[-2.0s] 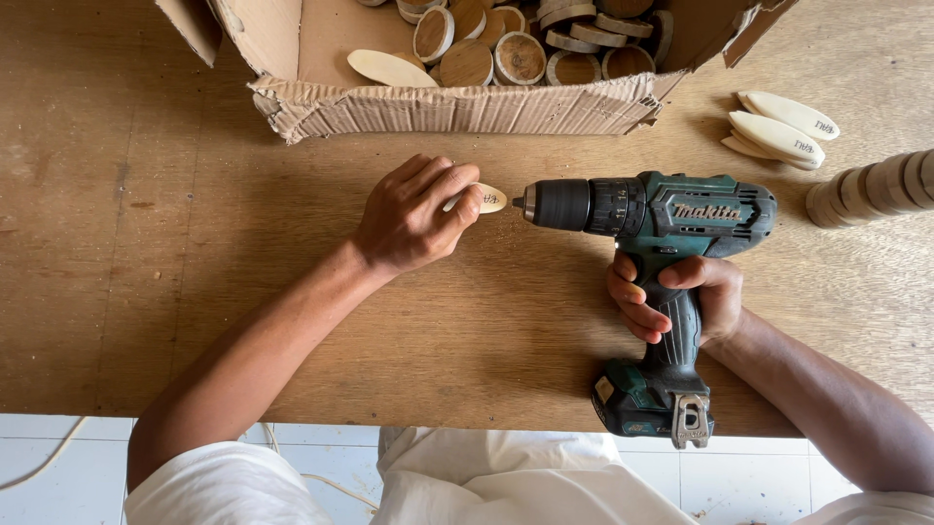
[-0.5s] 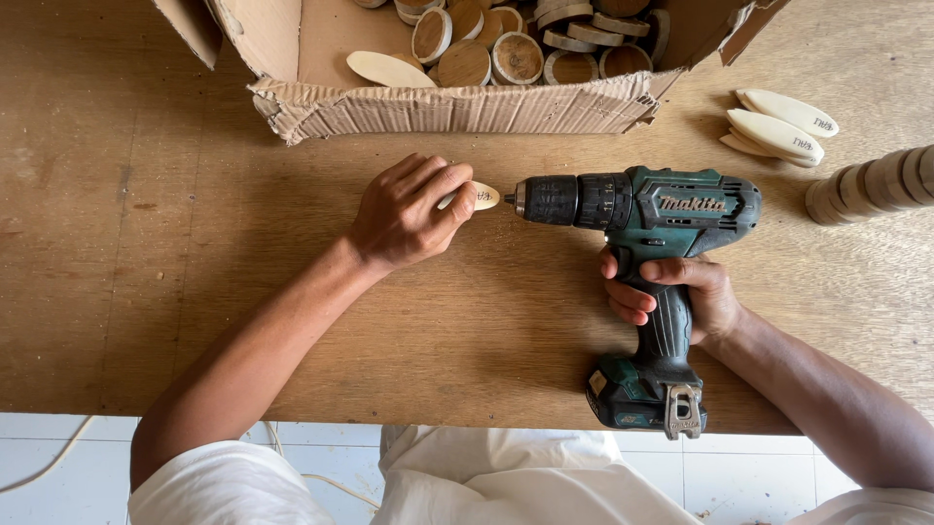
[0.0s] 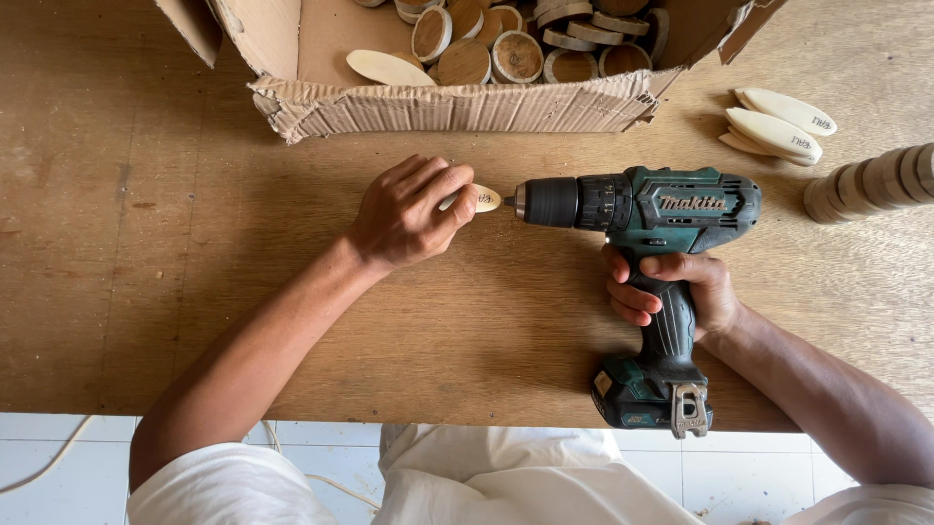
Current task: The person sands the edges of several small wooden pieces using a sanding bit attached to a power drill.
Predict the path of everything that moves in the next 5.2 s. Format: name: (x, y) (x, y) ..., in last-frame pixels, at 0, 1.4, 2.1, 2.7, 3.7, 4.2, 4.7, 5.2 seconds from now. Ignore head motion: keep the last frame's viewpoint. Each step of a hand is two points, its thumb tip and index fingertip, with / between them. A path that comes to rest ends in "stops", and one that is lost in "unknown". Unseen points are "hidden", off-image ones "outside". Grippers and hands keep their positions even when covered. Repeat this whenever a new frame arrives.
small wooden surfboard piece: (467, 197) (466, 200) (468, 199) (464, 201) (461, 199) (435, 186) (469, 181) (830, 96)
left hand: (476, 193)/(470, 198) (464, 191)/(468, 201) (464, 187)/(471, 202) (459, 188)/(466, 200) (458, 186)/(462, 203) (444, 184)/(439, 178) (474, 190)/(479, 176) (798, 117)/(787, 112)
right hand: (654, 269)/(623, 265) (656, 267)/(624, 275) (656, 267)/(622, 272) (658, 267)/(622, 272) (658, 269)/(623, 271) (667, 275)/(621, 270) (658, 274)/(611, 271) (636, 286)/(598, 278)

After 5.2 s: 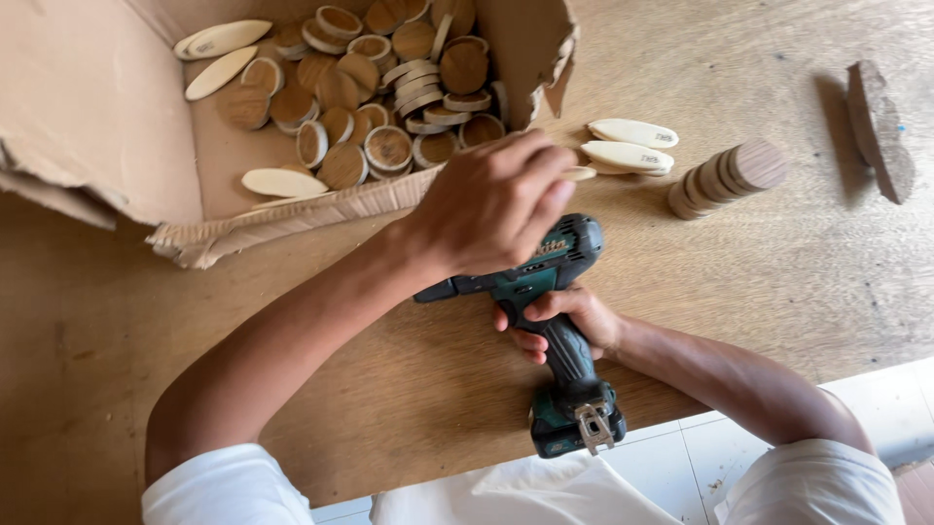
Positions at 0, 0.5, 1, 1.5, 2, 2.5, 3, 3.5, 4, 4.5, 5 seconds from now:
small wooden surfboard piece: (572, 174) hidden hidden hidden (611, 196) stops
small wooden surfboard piece: (283, 182) (283, 182) (283, 182) (283, 182) (283, 182) (280, 169) (293, 203) (364, 313) (353, 291) (362, 291) (361, 293)
left hand: (566, 186)/(570, 175) (648, 200)/(651, 188) (642, 206)/(646, 186) (680, 195)/(657, 183) (284, 131)/(309, 108) (273, 187)/(265, 175) (309, 194)/(329, 157) (366, 291)/(365, 275) (380, 309)/(360, 279) (372, 305)/(377, 272) (372, 306)/(375, 274)
right hand: (532, 318)/(501, 317) (523, 316)/(496, 307) (523, 315)/(497, 303) (528, 317)/(502, 311) (526, 310)/(502, 316) (530, 307)/(494, 305) (528, 307)/(496, 313) (530, 308)/(489, 300) (528, 310)/(483, 299) (537, 312)/(498, 308) (536, 311)/(500, 309)

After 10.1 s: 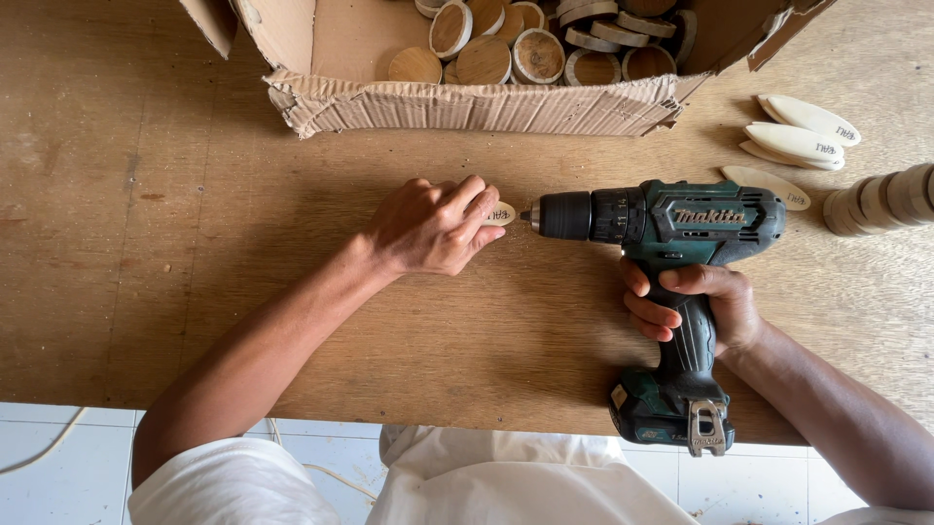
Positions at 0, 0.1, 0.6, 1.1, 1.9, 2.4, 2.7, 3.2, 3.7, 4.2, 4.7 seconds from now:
right hand: (677, 275)/(645, 279) (677, 276)/(645, 281) (675, 277)/(643, 281) (675, 277)/(642, 278) (675, 283)/(644, 281) (680, 286)/(633, 270) (687, 275)/(620, 259) (685, 263)/(621, 254) (674, 265)/(625, 264) stops

